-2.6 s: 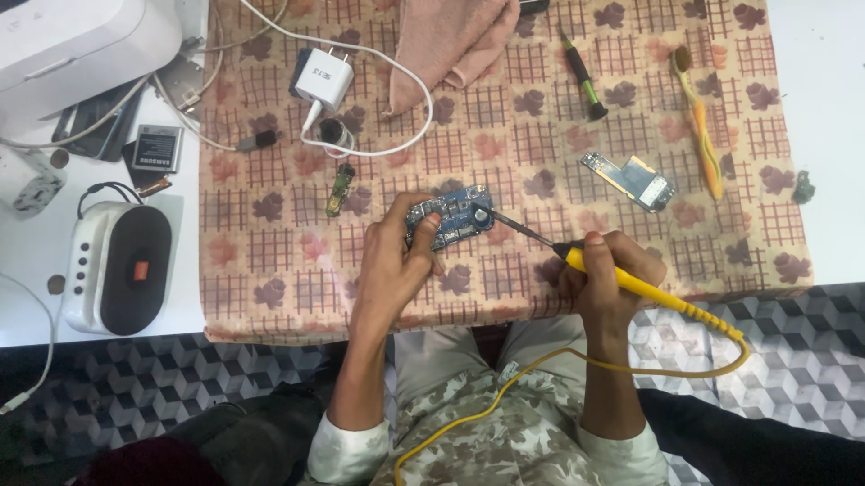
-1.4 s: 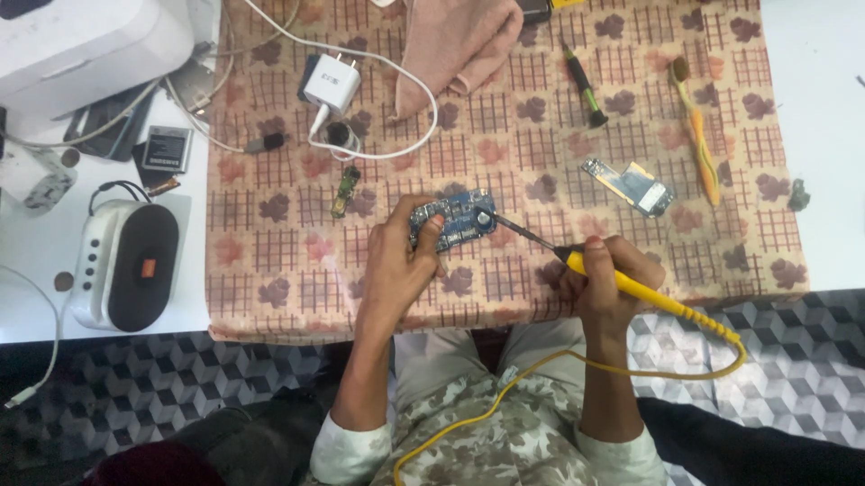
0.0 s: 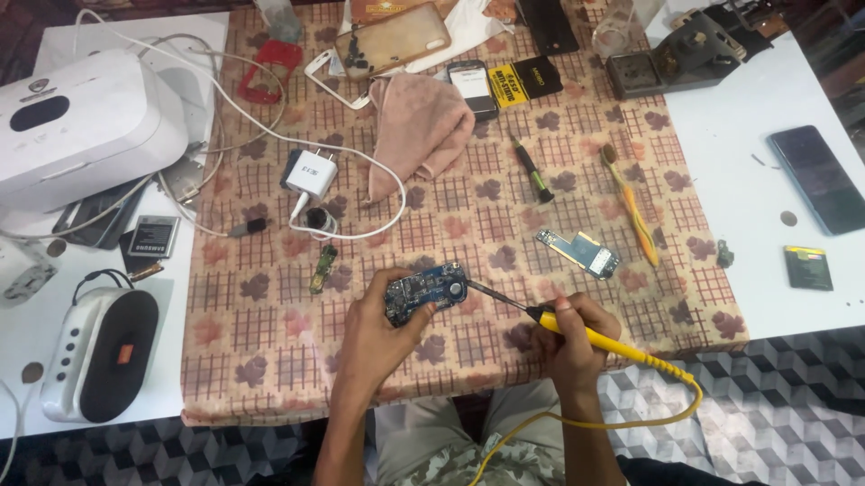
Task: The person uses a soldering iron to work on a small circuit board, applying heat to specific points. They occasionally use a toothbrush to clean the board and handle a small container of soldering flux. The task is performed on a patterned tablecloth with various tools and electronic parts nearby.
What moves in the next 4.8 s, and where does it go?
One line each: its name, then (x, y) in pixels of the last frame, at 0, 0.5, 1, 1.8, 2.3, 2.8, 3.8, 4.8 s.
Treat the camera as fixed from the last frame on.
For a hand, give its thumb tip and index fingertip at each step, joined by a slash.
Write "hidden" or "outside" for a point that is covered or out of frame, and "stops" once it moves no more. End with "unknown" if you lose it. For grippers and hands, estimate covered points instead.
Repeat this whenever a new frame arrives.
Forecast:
yellow soldering iron: (573, 328) (571, 327) (568, 330) (555, 307) (561, 312) (567, 316) (553, 338) (548, 344)
left hand: (427, 306)/(412, 277) (418, 304)/(408, 268) (417, 304)/(408, 268) (420, 305)/(409, 268) (426, 305)/(410, 270) (425, 301)/(419, 283) (415, 292)/(414, 295) (419, 296)/(413, 295)
right hand: (563, 303)/(553, 326) (563, 303)/(552, 324) (558, 307)/(547, 324) (541, 308)/(546, 289) (561, 314)/(560, 296) (578, 323)/(564, 284) (534, 320)/(535, 321) (527, 326)/(528, 332)

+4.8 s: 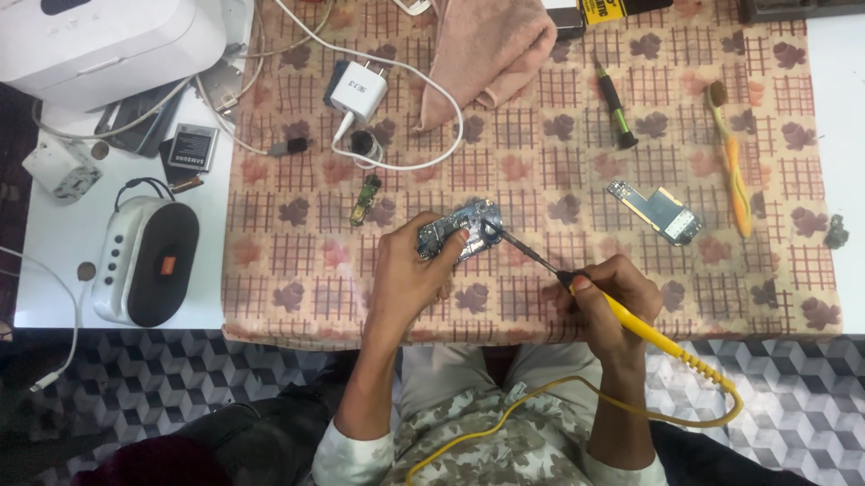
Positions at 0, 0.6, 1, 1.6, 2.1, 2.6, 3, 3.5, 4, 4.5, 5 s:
blue circuit board with round silver part: (459, 229) (460, 233) (460, 232) (461, 234) (460, 238) (471, 255) (467, 254) (467, 256) (469, 261) stops
yellow soldering iron: (604, 301) (602, 298) (603, 295) (602, 301) (597, 300) (595, 300) (603, 300) (609, 298) (625, 295) (631, 295) (622, 300)
left hand: (464, 233)/(458, 232) (466, 235)/(458, 230) (466, 236)/(459, 230) (466, 238)/(462, 233) (465, 242)/(459, 232) (472, 257)/(468, 249) (469, 258)/(465, 247) (470, 259)/(466, 249) (471, 263)/(469, 249) stops
right hand: (582, 278)/(583, 285) (583, 278)/(584, 285) (588, 275)/(586, 284) (581, 280)/(582, 284) (575, 281)/(578, 286) (575, 286)/(579, 290) (579, 284)/(582, 290) (585, 281)/(585, 290) (604, 278)/(601, 288) (611, 279)/(604, 290) (600, 280)/(596, 289)

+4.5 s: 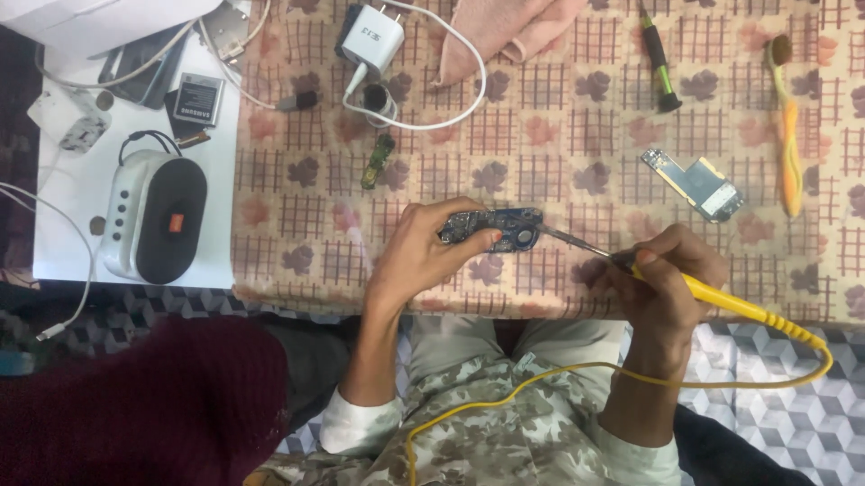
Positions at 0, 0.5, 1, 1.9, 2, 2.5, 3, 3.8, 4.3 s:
yellow soldering iron: (669, 277) (658, 282) (659, 282) (663, 283) (649, 283) (652, 286) (646, 288) (644, 289) (656, 288)
right hand: (648, 259)/(639, 270) (635, 258)/(630, 268) (637, 261)/(630, 270) (638, 262)/(629, 269) (637, 259)/(627, 272) (637, 263)/(631, 272) (636, 266)/(629, 273) (631, 267)/(623, 274) (640, 259)/(638, 272)

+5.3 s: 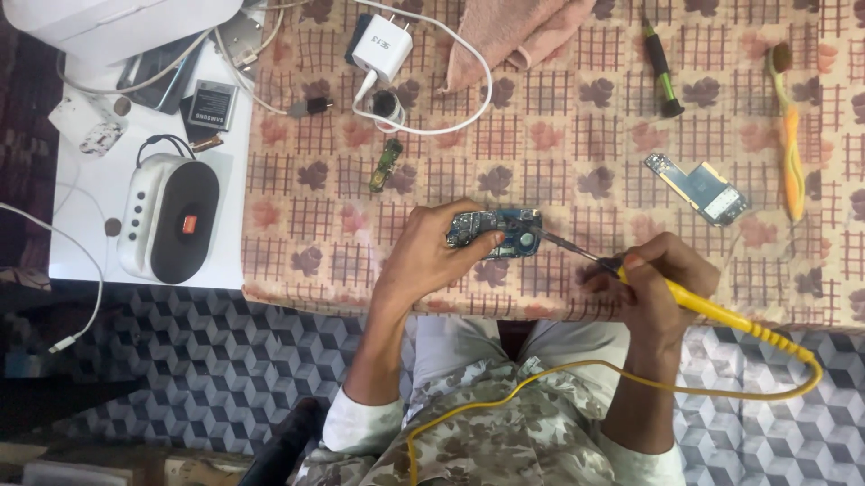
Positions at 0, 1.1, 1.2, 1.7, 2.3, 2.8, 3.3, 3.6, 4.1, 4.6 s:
blue circuit board with round silver part: (493, 231) (492, 208) (481, 214) (463, 205) (452, 215) (497, 216) stops
yellow soldering iron: (657, 282) (609, 167) stops
orange and yellow toothbrush: (791, 130) (791, 130) (791, 130) (823, 92) (551, 232) (563, 236) (536, 248) (538, 249) (558, 248) (523, 253)
left hand: (498, 237)/(493, 224) (482, 204)/(473, 195) (476, 215)/(464, 195) (462, 212)/(445, 186) (439, 188)/(430, 189) (471, 188)/(467, 189) (479, 191)/(475, 200) stops
right hand: (632, 260)/(627, 269) (672, 160)/(694, 67) (719, 144)/(764, 70) (828, 147)/outside (597, 249)/(593, 236) (565, 259)/(556, 237) (553, 277)/(548, 254) (549, 282)/(545, 255) (556, 273)/(551, 247) (546, 281)/(538, 255)

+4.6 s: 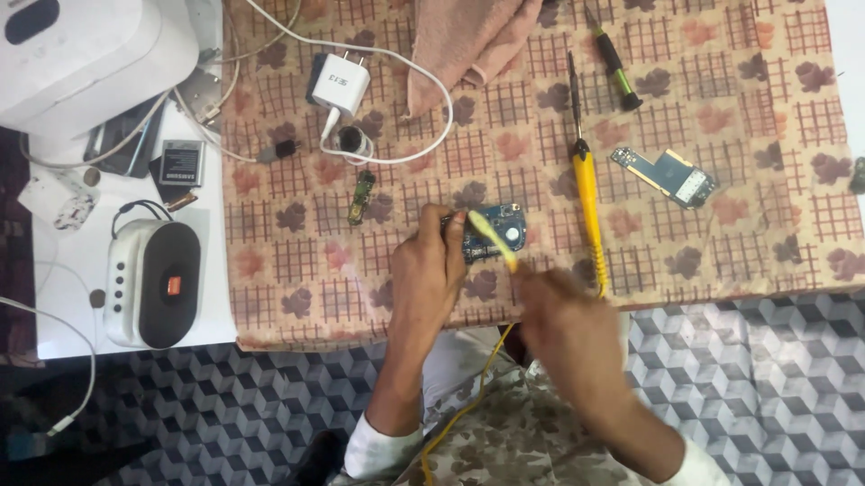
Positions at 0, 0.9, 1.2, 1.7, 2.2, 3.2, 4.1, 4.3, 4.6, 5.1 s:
blue circuit board with round silver part: (484, 232) (487, 257) (489, 259) (486, 264) (498, 274) (470, 229) (463, 214) (481, 223) stops
yellow soldering iron: (585, 178) (585, 178) (585, 178) (585, 178) (585, 178) (593, 175) (657, 238) (631, 249) (617, 258) (657, 245)
orange and yellow toothbrush: (514, 266) (620, 144) stops
left hand: (459, 216)/(452, 219) (475, 234)/(470, 235) (478, 236)/(473, 236) (475, 233)/(474, 236) (478, 238)/(476, 241) (403, 214)/(404, 218) (441, 213)/(416, 197) (438, 229)/(406, 199) (298, 229)/(226, 225) (136, 271)/(77, 278)
right hand: (540, 293)/(528, 268) (520, 240)/(518, 228) (509, 237)/(514, 234) (517, 246)/(512, 239) (500, 243)/(516, 245) (623, 223)/(590, 179) (736, 271)/(633, 214) (655, 252)/(615, 232) (639, 262)/(606, 240) (658, 230)/(639, 214)

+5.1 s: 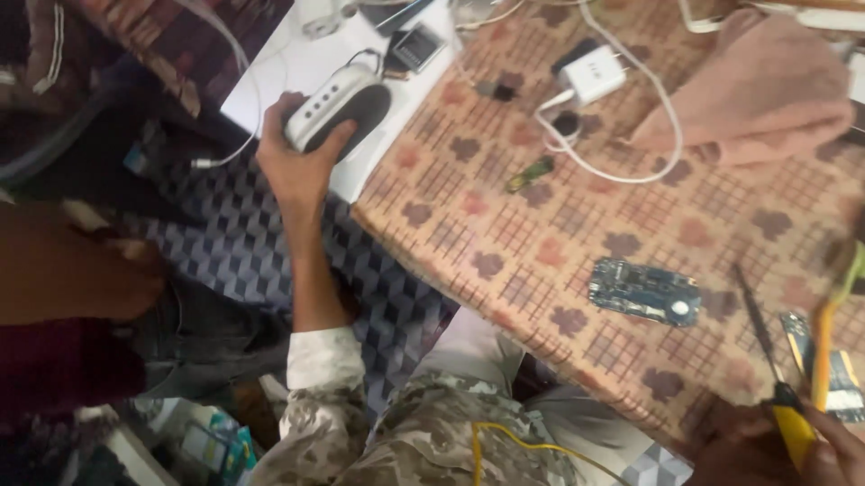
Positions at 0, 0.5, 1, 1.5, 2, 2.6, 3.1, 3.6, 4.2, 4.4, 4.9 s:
blue circuit board with round silver part: (645, 292) (645, 292) (645, 292) (645, 292) (671, 281) (498, 170) (594, 231) (509, 171) (622, 230) (644, 238) (642, 233)
yellow soldering iron: (795, 425) (837, 437) (839, 429) outside outside outside outside (719, 295) outside outside (829, 394)
left hand: (345, 131)/(303, 108) (359, 139)/(303, 115) (353, 166)/(288, 143) (554, 259)/(555, 229) (649, 301)/(663, 251) (511, 188)/(504, 153) (591, 252)/(600, 215) (526, 205)/(507, 161) (616, 252)/(602, 215) (636, 248)/(624, 227) (655, 223)/(651, 210)
right hand: (814, 414)/(797, 384) outside/(845, 442) outside/(845, 412) outside outside outside outside (822, 296)/(738, 255) outside outside (828, 397)/(847, 372)

